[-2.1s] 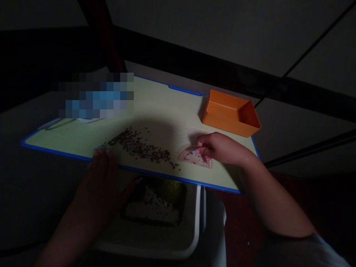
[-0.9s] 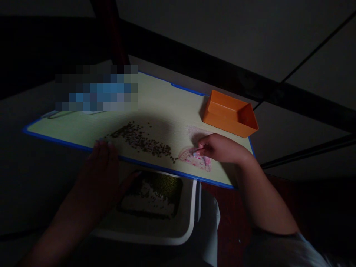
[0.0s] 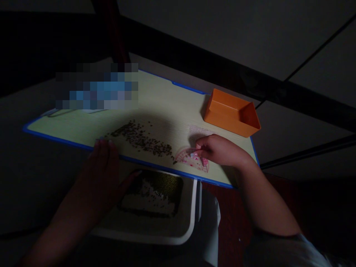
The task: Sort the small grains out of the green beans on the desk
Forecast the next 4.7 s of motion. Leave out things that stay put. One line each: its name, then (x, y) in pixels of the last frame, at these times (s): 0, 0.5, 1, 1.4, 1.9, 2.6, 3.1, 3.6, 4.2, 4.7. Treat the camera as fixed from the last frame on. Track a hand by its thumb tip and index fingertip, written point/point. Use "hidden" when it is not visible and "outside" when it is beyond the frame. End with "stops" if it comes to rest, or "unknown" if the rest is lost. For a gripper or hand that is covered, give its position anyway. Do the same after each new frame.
pink transparent protractor: (192, 160) (195, 163) (193, 159) (191, 164) (190, 165) (187, 163) stops
right hand: (197, 153)/(201, 158) (199, 157)/(204, 161) (196, 153)/(201, 158) (193, 157)/(197, 161) (195, 160)/(199, 163) (190, 157)/(197, 161) (187, 158)/(195, 162) (188, 158)/(196, 163) (190, 159)/(198, 164) (186, 159)/(196, 164)

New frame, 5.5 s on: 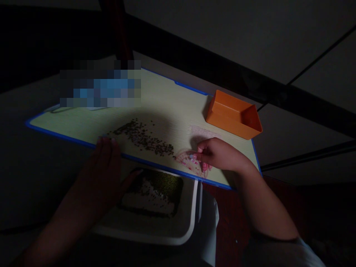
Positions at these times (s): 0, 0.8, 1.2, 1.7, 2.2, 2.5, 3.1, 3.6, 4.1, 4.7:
pink transparent protractor: (192, 163) (197, 157) (199, 148) (191, 155) (189, 155) (191, 155) (194, 164) (192, 161) (190, 160) (190, 165)
right hand: (196, 157)/(202, 162) (202, 151)/(206, 157) (204, 144)/(206, 149) (193, 148)/(199, 155) (192, 149)/(197, 155) (193, 149)/(200, 156) (194, 157)/(202, 162) (193, 154)/(201, 161) (191, 154)/(200, 161) (190, 159)/(199, 164)

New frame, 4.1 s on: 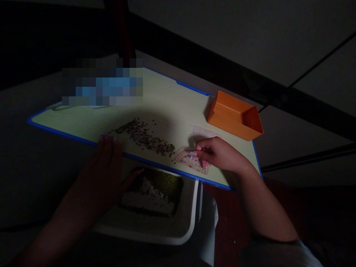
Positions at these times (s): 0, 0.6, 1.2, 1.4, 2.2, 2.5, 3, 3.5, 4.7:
pink transparent protractor: (191, 160) (191, 165) (191, 162) (194, 158) (193, 153) (190, 155) (190, 159) (188, 165) (187, 158)
right hand: (192, 154)/(201, 161) (191, 159)/(200, 164) (193, 155)/(201, 162) (195, 151)/(203, 159) (197, 147)/(201, 154) (191, 149)/(198, 156) (191, 153)/(200, 160) (189, 158)/(199, 162) (190, 152)/(197, 159)

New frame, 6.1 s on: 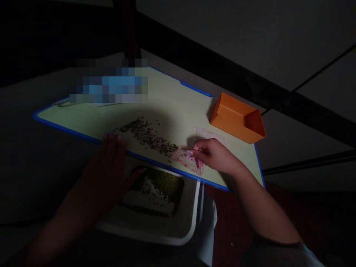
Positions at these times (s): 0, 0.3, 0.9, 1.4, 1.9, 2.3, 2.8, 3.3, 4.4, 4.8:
pink transparent protractor: (187, 160) (189, 158) (187, 159) (183, 163) (184, 162) (183, 160) (186, 156) (182, 159) (177, 162) (181, 155)
right hand: (189, 153)/(196, 160) (190, 150)/(197, 159) (188, 153)/(195, 160) (183, 155)/(192, 161) (183, 155)/(194, 163) (184, 152)/(192, 159) (187, 149)/(194, 157) (183, 150)/(192, 159) (177, 155)/(187, 162) (183, 148)/(189, 156)

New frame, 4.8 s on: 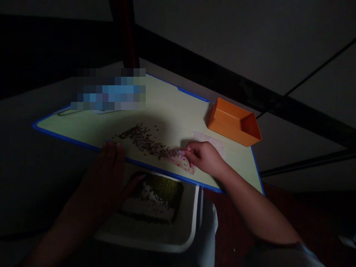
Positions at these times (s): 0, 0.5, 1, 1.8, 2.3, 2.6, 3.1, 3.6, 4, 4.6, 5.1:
pink transparent protractor: (180, 160) (192, 150) (188, 149) (188, 151) (191, 164) (194, 159) (200, 153) (200, 149) (196, 159) (201, 150) (196, 148)
left hand: (140, 179)/(122, 148) (138, 178)/(122, 148) (139, 178)/(121, 146) (139, 181)/(120, 147) (139, 180)/(118, 147) (136, 176)/(117, 146) (138, 176)/(120, 148) (136, 176)/(119, 148) (138, 178)/(120, 149) (133, 186)/(124, 154) (133, 189)/(126, 158)
right hand: (181, 153)/(188, 161) (195, 143)/(200, 152) (192, 140)/(194, 149) (189, 145)/(195, 154) (192, 158)/(196, 163) (197, 153)/(200, 158) (202, 146)/(206, 153) (200, 141)/(206, 149) (194, 151)/(204, 158) (201, 143)/(205, 151) (199, 142)/(201, 148)

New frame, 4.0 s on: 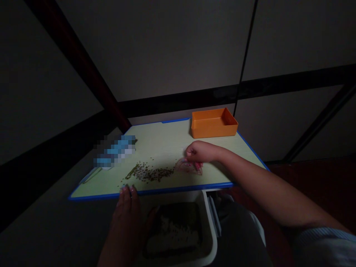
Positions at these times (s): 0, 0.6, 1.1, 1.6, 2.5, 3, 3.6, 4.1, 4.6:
pink transparent protractor: (189, 167) (192, 158) (189, 159) (192, 152) (186, 166) (193, 165) (193, 169) (196, 179) (192, 172)
left hand: (153, 208)/(132, 189) (150, 217)/(133, 191) (151, 220)/(135, 192) (152, 217)/(135, 192) (150, 219)/(135, 191) stops
right hand: (185, 161)/(194, 163) (189, 152)/(194, 157) (188, 152)/(193, 156) (190, 146)/(195, 148) (183, 159)/(187, 162) (190, 160)/(195, 162) (192, 163)/(196, 165) (193, 172)/(197, 174) (191, 166)/(196, 168)

